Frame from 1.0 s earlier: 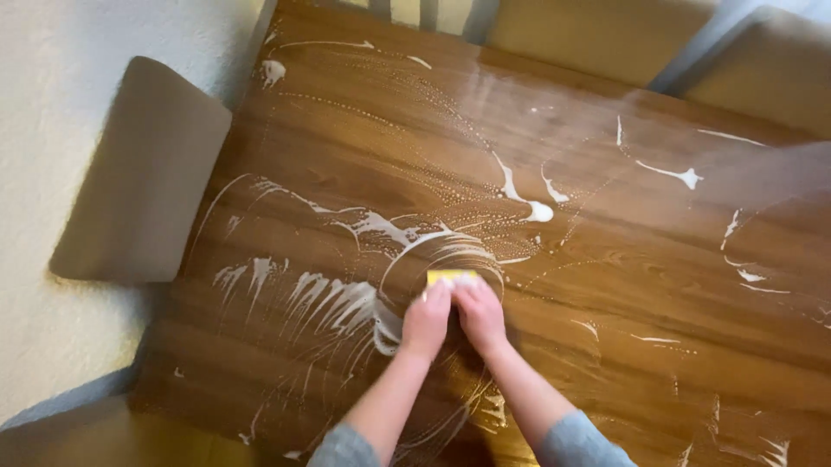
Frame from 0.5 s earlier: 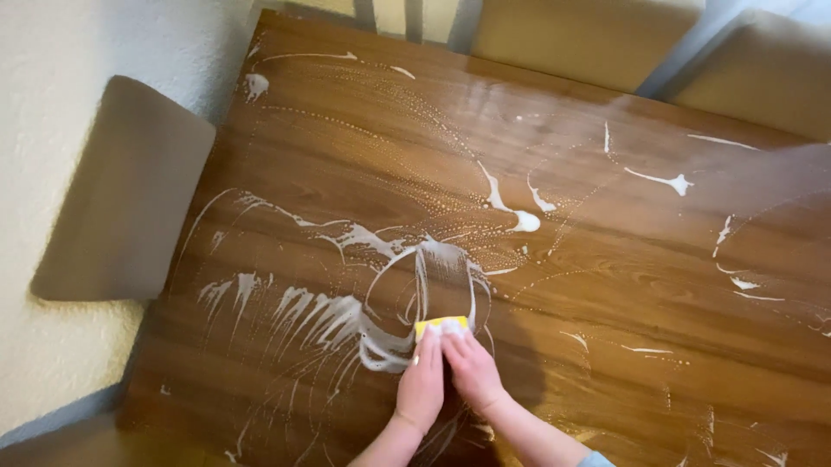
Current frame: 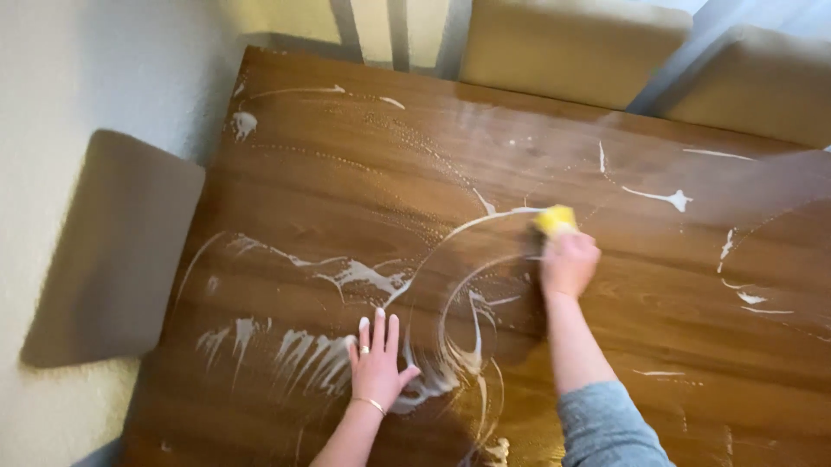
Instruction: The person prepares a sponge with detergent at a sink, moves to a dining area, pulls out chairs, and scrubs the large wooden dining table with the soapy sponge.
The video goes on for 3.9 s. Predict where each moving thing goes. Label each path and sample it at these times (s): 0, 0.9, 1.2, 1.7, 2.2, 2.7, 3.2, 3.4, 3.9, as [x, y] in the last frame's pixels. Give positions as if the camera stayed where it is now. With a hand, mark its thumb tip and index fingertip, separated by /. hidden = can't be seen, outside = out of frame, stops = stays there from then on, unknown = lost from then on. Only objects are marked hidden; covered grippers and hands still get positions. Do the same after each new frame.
yellow sponge: [556, 222] [416, 193] [575, 156] [519, 103] [458, 107] [752, 218] [520, 230] [698, 247] [496, 268]
right hand: [557, 239]/[559, 246] [423, 211]/[429, 204] [571, 171]/[577, 179] [502, 119]/[523, 115] [466, 120]/[476, 122] [733, 224]/[746, 235] [532, 250]/[531, 251] [685, 267]/[701, 272] [502, 294]/[499, 293]

